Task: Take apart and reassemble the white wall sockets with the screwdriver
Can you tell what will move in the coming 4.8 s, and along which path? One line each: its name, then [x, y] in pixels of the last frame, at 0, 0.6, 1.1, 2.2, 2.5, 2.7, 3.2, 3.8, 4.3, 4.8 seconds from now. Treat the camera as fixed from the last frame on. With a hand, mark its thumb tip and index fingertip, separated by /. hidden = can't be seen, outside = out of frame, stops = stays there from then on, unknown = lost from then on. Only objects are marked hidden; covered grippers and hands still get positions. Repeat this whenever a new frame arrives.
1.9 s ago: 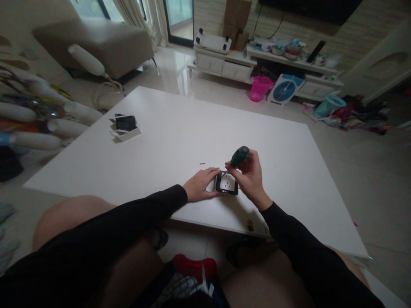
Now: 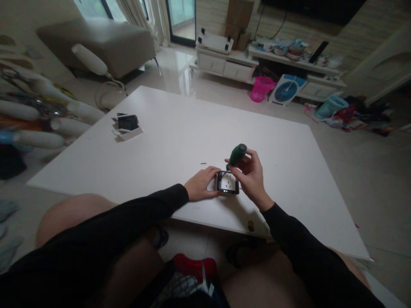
green-handled screwdriver: [236, 157] [239, 157] [241, 156] [239, 157] [239, 155] [241, 156] [257, 150] [258, 151] [254, 152] [246, 179]
left hand: [222, 194]/[224, 172] [222, 194]/[224, 172] [222, 194]/[224, 172] [223, 194]/[224, 172] [223, 194]/[224, 172] [222, 194]/[224, 172] [219, 194]/[221, 181] [220, 192]/[221, 183] [219, 181]/[219, 183] [219, 182]/[219, 183]
right hand: [227, 167]/[239, 153] [228, 166]/[239, 155] [229, 165]/[239, 155] [228, 166]/[239, 155] [230, 165]/[239, 154] [230, 164]/[239, 156] [246, 156]/[255, 147] [247, 158]/[256, 152] [246, 160]/[254, 152] [233, 184]/[236, 176]

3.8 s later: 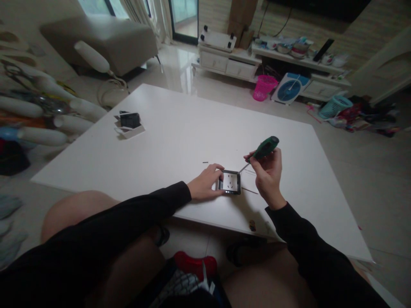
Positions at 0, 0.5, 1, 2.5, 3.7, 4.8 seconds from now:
green-handled screwdriver: [262, 151] [258, 152] [248, 178] [230, 194] [226, 195] [247, 176]
white socket module with black frame: [230, 181] [229, 183] [229, 183] [217, 185] [215, 185] [224, 178]
left hand: [223, 191]/[223, 182] [222, 180]/[221, 182] [221, 181]/[221, 182] [210, 181]/[210, 182] [207, 180]/[208, 183] [210, 179]/[221, 171]
right hand: [250, 157]/[260, 151] [250, 160]/[257, 151] [236, 184]/[238, 175] [226, 198]/[223, 182] [223, 200]/[218, 184] [235, 176]/[234, 178]

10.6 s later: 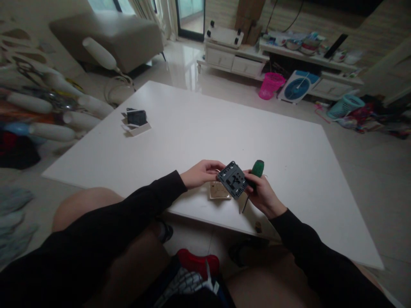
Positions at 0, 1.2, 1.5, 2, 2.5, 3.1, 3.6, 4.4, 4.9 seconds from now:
green-handled screwdriver: [255, 175] [265, 172] [266, 172] [266, 172] [267, 172] [269, 171] [253, 188] [261, 177] [286, 166]
white socket module with black frame: [233, 180] [243, 171] [244, 170] [244, 171] [244, 170] [244, 168] [230, 170] [230, 182] [255, 157]
left hand: [223, 179]/[227, 172] [207, 163]/[208, 163] [208, 165]/[209, 166] [208, 164]/[210, 163] [206, 164]/[210, 165] [206, 164]/[211, 163] [223, 163]/[222, 171] [224, 174]/[227, 171] [214, 177]/[215, 175]
right hand: [243, 173]/[244, 175] [253, 170]/[255, 170] [254, 169]/[255, 169] [254, 169]/[256, 169] [254, 169]/[256, 169] [256, 165]/[258, 166] [246, 181]/[240, 175] [242, 176]/[244, 179] [268, 159]/[269, 161]

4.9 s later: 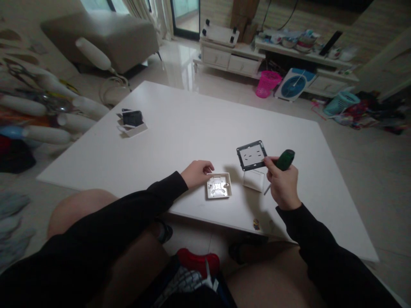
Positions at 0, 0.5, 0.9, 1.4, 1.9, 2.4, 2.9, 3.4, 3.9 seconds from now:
green-handled screwdriver: [282, 163] [259, 171] [247, 174] [241, 172] [249, 166] [263, 165] [263, 165] [263, 170] [259, 172]
white socket module with black frame: [252, 155] [233, 171] [226, 178] stops
left hand: [211, 176]/[213, 174] [213, 178]/[215, 175] [199, 162]/[201, 159] [201, 165]/[202, 167] [198, 169]/[197, 171] [221, 186]/[222, 185] [220, 191]/[219, 192] [215, 186]/[214, 184] [213, 179]/[212, 178]
right hand: [264, 157]/[265, 159] [245, 171]/[245, 173] [237, 176]/[237, 179] [233, 174]/[234, 177] [238, 167]/[243, 173] [251, 165]/[252, 168] [253, 166]/[255, 168] [263, 173]/[263, 174] [260, 177]/[261, 178]

